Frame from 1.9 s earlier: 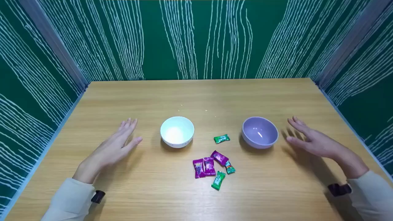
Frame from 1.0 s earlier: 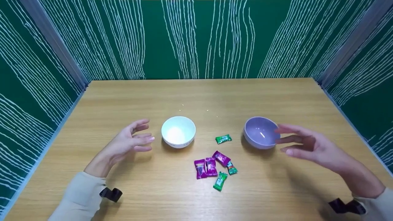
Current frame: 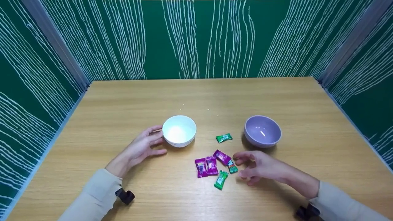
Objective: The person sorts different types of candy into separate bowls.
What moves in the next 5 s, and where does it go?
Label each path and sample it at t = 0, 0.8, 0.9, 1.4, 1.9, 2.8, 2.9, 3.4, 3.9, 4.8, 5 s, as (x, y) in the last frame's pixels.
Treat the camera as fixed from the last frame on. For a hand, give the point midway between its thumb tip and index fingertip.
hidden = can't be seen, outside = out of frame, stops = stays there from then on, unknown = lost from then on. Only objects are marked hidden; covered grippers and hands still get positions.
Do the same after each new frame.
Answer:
green wrapped candy: (232, 167) (230, 165) (231, 165) (234, 165) (234, 167) (223, 158) (221, 157) (205, 142) (187, 130) (180, 131) (180, 130)
right hand: (244, 163) (237, 163) (238, 164) (241, 167) (240, 166) (227, 156) (224, 153) (208, 136) (191, 123) (185, 124) (184, 123)

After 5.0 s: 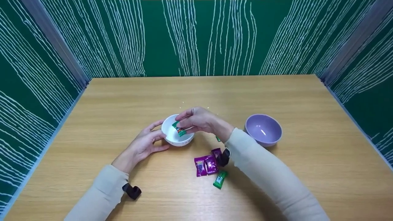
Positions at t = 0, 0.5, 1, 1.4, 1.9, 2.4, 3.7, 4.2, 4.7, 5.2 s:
green wrapped candy: (179, 128) (177, 136) stops
green wrapped candy: (218, 139) (218, 139) (218, 139) (218, 139) (222, 139) (221, 141) (210, 128) (209, 128) (197, 125) (187, 125)
right hand: (184, 122) (185, 121) (215, 123) (224, 127) (225, 134) (224, 138) (216, 124) (214, 122) (202, 119) (192, 119)

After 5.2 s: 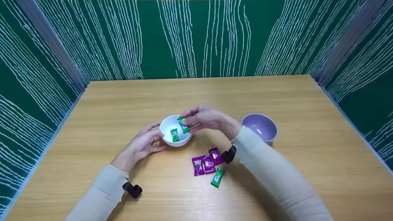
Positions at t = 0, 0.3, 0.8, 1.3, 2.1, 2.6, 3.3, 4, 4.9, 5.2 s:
green wrapped candy: (184, 125) (181, 126) (176, 128) (175, 128) (179, 133) stops
green wrapped candy: (217, 178) (217, 178) (217, 178) (217, 178) (217, 178) (217, 178) (217, 181) (215, 181) (210, 168) (199, 152)
purple wrapped candy: (209, 164) (209, 164) (209, 164) (209, 164) (209, 164) (209, 164) (204, 161) (203, 161) (199, 156) (201, 158)
right hand: (189, 119) (187, 120) (182, 122) (182, 122) (214, 146) (223, 165) (221, 174) (221, 179) (217, 168) (203, 150)

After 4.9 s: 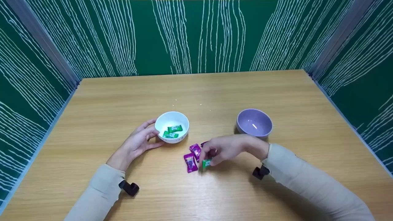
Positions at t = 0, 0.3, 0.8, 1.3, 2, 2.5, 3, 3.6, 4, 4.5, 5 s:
green wrapped candy: (206, 163) (196, 148) (174, 126) (169, 125) (167, 124) (165, 132) stops
left hand: (167, 124) (166, 125) (168, 124) (167, 125) (167, 125) (167, 126) (162, 121) (181, 143) (192, 151) (197, 152) (203, 158)
right hand: (213, 164) (199, 145) (181, 124) (174, 120) (174, 120) (179, 118) (213, 111) (262, 104) (280, 105) (273, 112) (269, 113)

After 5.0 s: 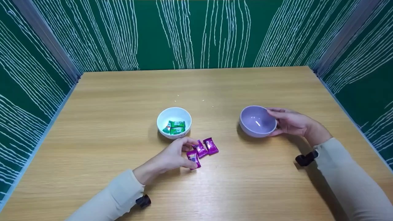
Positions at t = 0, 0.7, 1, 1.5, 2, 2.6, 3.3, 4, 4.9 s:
purple wrapped candy: (193, 160) (195, 159) (200, 158) (210, 155) (226, 141) (240, 124) (255, 123) (254, 126) (254, 126)
left hand: (205, 154) (208, 163) (213, 163) (223, 159) (237, 141) (250, 123) (264, 117) (263, 110) (239, 125)

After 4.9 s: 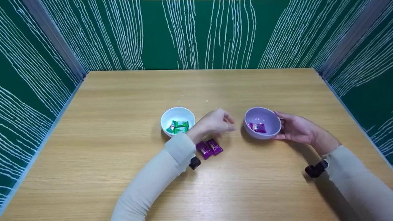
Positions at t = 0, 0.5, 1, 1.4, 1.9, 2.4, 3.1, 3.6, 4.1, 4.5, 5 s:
purple wrapped candy: (215, 147) (215, 149) (218, 149) (223, 146) (229, 140) (237, 135) (255, 128) (263, 119) (263, 117) (260, 124) (260, 124)
left hand: (243, 126) (229, 143) (230, 145) (235, 139) (239, 135) (250, 132) (264, 126) (274, 116) (272, 111) (278, 112) (274, 113)

